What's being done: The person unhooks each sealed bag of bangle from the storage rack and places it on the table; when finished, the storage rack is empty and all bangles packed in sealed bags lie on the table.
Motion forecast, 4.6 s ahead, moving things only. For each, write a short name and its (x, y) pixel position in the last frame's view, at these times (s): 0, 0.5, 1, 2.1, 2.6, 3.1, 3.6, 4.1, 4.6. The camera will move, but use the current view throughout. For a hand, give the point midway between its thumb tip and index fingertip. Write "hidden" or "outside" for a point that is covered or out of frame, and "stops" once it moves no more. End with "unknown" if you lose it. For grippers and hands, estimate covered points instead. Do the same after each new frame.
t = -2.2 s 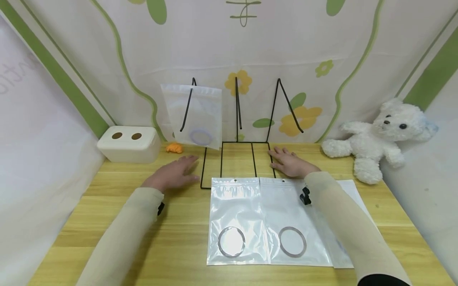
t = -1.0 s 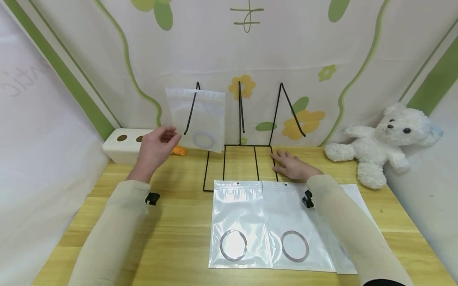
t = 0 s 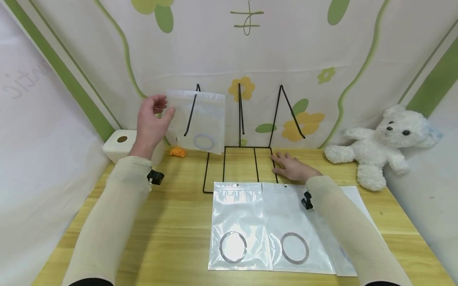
sealed bag with purple bangle: (198, 122) (198, 121) (196, 122) (194, 126) (193, 135) (193, 139) (192, 145) (191, 149) (188, 158)
left hand: (168, 101) (167, 101) (165, 100) (162, 107) (161, 111) (160, 119) (156, 121) (153, 127) (149, 136)

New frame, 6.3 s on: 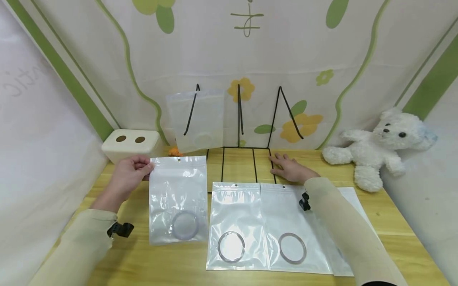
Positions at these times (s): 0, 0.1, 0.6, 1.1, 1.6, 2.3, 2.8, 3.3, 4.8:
sealed bag with purple bangle: (178, 199) (179, 203) (180, 214) (180, 222) stops
left hand: (151, 166) (153, 168) (159, 179) (162, 186) (164, 186) (162, 173) (159, 134) (160, 109) (166, 101)

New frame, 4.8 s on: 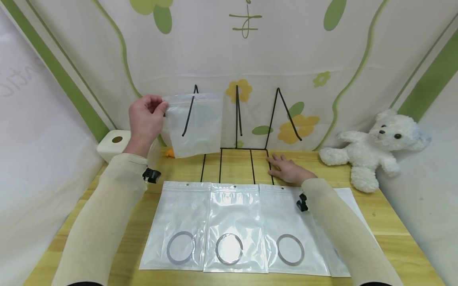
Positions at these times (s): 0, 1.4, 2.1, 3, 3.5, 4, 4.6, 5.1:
sealed bag with white bangle: (194, 125) (192, 145) (191, 154) (188, 161) (184, 166) (162, 173) (104, 205) (97, 215)
left hand: (164, 101) (157, 119) (154, 124) (149, 133) (142, 138) (113, 150) (43, 178) (56, 183)

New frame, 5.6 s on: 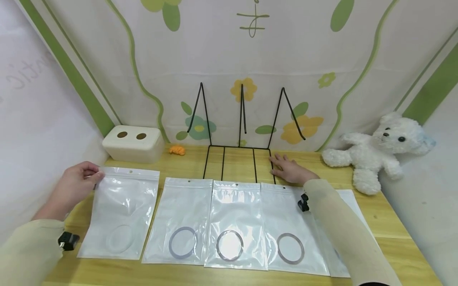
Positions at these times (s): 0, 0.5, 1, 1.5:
left hand: (97, 174) (108, 177) (112, 180) unknown

